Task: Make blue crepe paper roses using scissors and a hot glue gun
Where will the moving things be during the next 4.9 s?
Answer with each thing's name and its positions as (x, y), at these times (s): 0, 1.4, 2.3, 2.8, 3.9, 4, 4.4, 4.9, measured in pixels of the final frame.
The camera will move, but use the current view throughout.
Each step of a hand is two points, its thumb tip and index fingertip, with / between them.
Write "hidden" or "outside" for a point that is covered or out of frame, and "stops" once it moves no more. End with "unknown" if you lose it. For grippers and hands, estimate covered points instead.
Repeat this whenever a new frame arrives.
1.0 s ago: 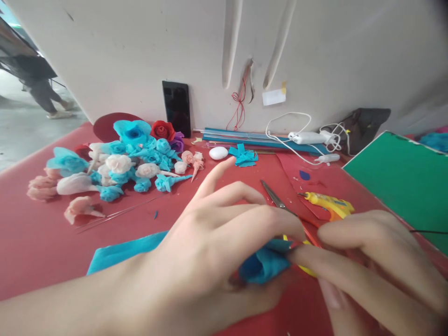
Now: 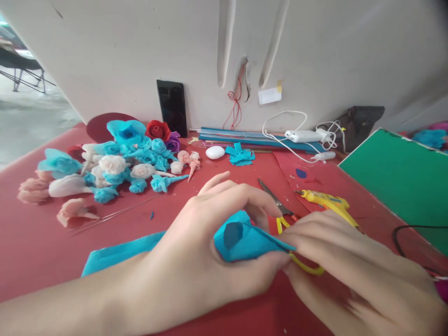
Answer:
blue crepe paper rose cone: (249, 241) (247, 226) (243, 237) (242, 236) (245, 235) (244, 235) (244, 232) (243, 226)
left hand: (279, 248)/(275, 227) (281, 244)/(278, 229) (263, 255)/(267, 250) (265, 248)/(268, 246) (269, 248)/(267, 240) (266, 247)/(267, 239) (266, 243)/(268, 237) (266, 236)/(272, 231)
right hand: (296, 246)/(287, 245) (277, 235)/(279, 256) (274, 248)/(272, 261) (274, 250)/(271, 263) (281, 244)/(273, 256) (282, 243)/(274, 256) (277, 239)/(272, 249) (285, 231)/(281, 246)

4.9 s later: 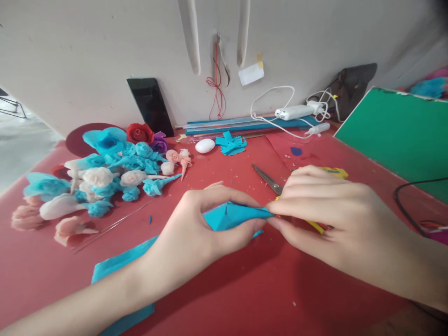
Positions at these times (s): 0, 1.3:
right hand: (276, 212)/(275, 228) (268, 211)/(266, 221)

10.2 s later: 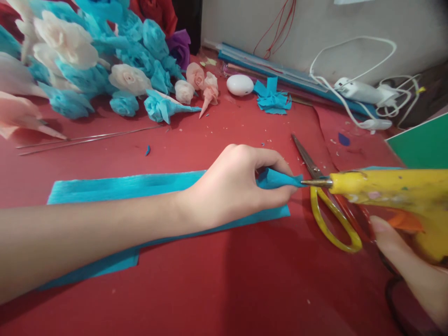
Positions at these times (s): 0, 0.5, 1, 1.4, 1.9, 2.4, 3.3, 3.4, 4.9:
blue crepe paper rose cone: (277, 179) (272, 186) (273, 188) (274, 198) (278, 195) (277, 192) (275, 191) (276, 191) hidden
yellow hot glue gun: hidden (396, 184) (392, 177) (393, 171) stops
left hand: (287, 189)/(287, 187) (284, 193)/(281, 193) (290, 196)/(283, 197) (296, 208)/(294, 207) (296, 206)/(297, 203) (295, 204)/(300, 202) (300, 204)/(292, 199) (301, 204)/(292, 197) unknown

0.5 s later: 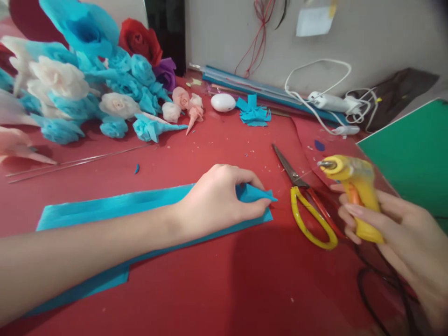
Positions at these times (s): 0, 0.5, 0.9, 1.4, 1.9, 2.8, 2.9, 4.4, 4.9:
blue crepe paper rose cone: (253, 194) (254, 196) (255, 205) (257, 203) (256, 200) (254, 199) (256, 199) (396, 145) (384, 244)
yellow hot glue gun: (357, 185) (360, 177) (352, 175) stops
left hand: (264, 200)/(262, 200) (268, 202)/(263, 204) (273, 213)/(272, 212) (272, 212)/(274, 209) (272, 210)/(276, 208) (275, 209)/(270, 205) (276, 209)/(270, 203) unknown
right hand: (339, 205)/(343, 204) (351, 188)/(351, 190) (302, 207)/(282, 203) (297, 207)/(283, 210) (302, 205)/(286, 206) (299, 210)/(283, 204) (307, 205)/(290, 199) (360, 171)/(352, 169) (351, 195)/(355, 191)

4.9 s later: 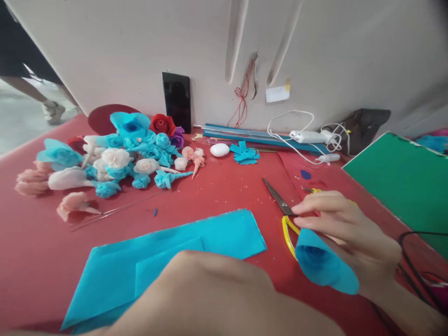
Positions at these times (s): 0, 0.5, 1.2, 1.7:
blue crepe paper rose cone: (322, 260) (325, 207) (286, 217) (273, 199)
right hand: (309, 225)/(293, 224) (300, 213)/(291, 215) (281, 237)/(266, 240) (274, 231)/(275, 238)

